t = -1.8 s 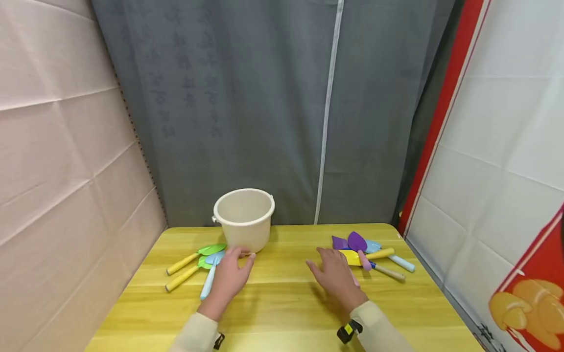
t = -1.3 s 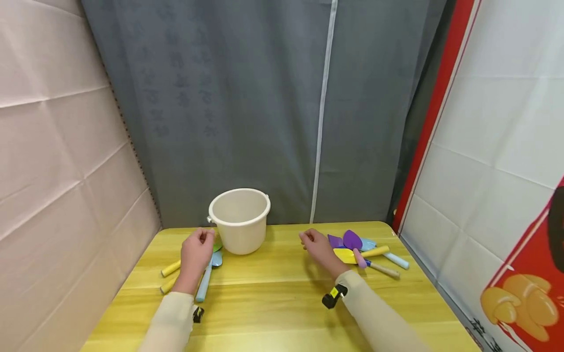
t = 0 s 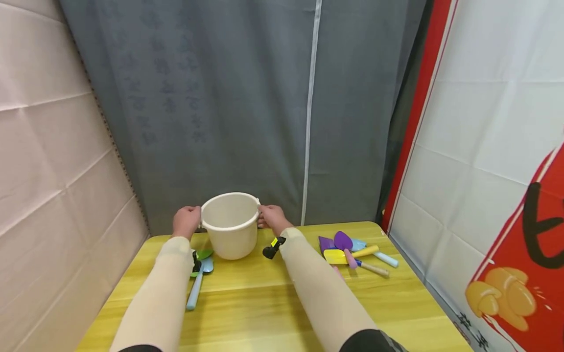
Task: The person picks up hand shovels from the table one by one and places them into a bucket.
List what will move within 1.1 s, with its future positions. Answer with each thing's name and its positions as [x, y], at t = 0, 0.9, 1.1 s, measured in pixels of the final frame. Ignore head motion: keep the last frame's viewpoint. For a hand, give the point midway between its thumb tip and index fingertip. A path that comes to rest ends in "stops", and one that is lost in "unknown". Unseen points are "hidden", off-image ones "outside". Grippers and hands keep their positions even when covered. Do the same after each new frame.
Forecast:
white plastic bucket: [231, 225] [243, 227] [252, 230]
left hand: [194, 209] [210, 215] [220, 218]
right hand: [258, 210] [270, 209] [279, 210]

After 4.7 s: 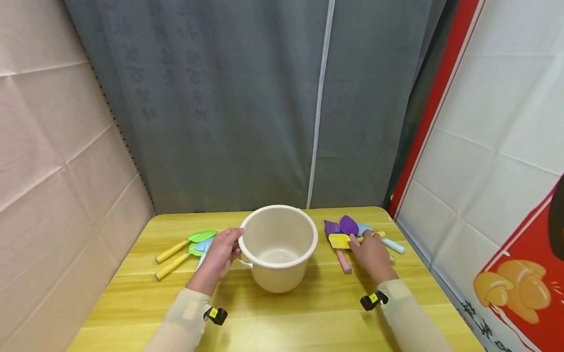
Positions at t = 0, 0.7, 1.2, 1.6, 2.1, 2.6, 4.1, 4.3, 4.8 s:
purple pointed shovel with pink handle: [352, 233] [352, 233] [354, 233] [355, 232] [356, 231] [357, 230] [351, 221] [349, 219] [347, 214]
right hand: [360, 239] [358, 242] [363, 241] [366, 237] [370, 233] [373, 230] [370, 220] [369, 218] [368, 214]

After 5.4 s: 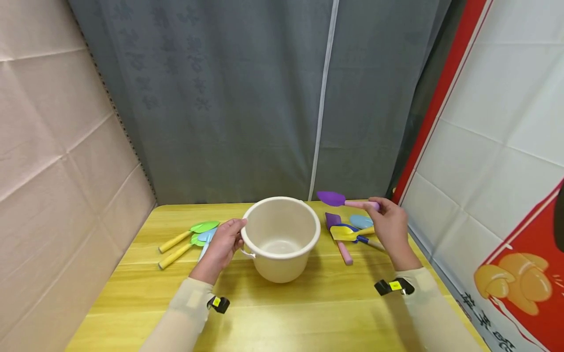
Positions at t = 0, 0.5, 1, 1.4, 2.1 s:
purple pointed shovel with pink handle: [346, 202] [343, 200] [338, 200] [332, 200] [322, 203]
right hand: [368, 202] [365, 199] [359, 199] [356, 199] [346, 202]

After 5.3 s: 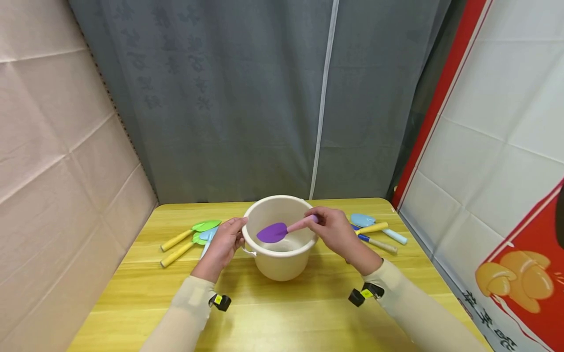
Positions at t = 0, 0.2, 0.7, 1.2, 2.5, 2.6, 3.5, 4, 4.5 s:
purple pointed shovel with pink handle: [287, 229] [286, 230] [282, 233] [281, 237] [281, 243] [282, 244] [285, 250] [287, 250] [290, 247]
right hand: [302, 222] [300, 223] [295, 226] [290, 229] [284, 239] [286, 242] [292, 250] [293, 250] [292, 243]

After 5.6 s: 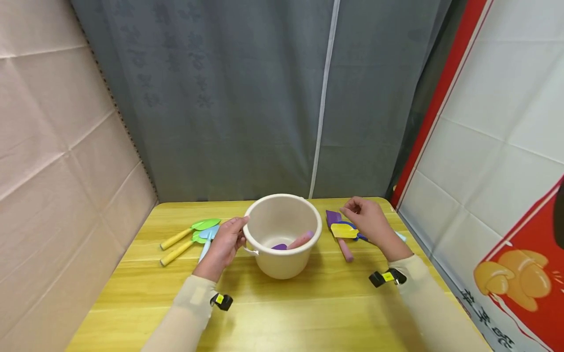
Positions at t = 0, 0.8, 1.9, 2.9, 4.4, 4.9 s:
right hand: [344, 212] [378, 215] [383, 224] [383, 221] [380, 210] [376, 207]

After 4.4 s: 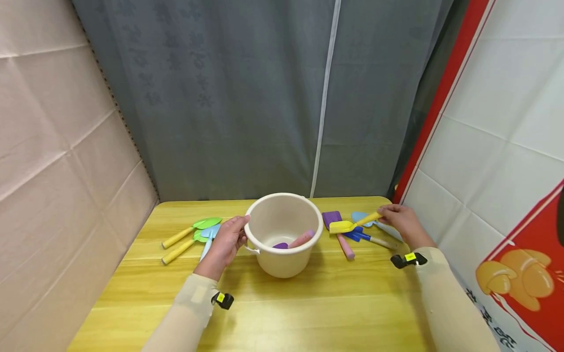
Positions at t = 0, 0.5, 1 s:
right hand: [381, 209] [378, 206] [375, 200]

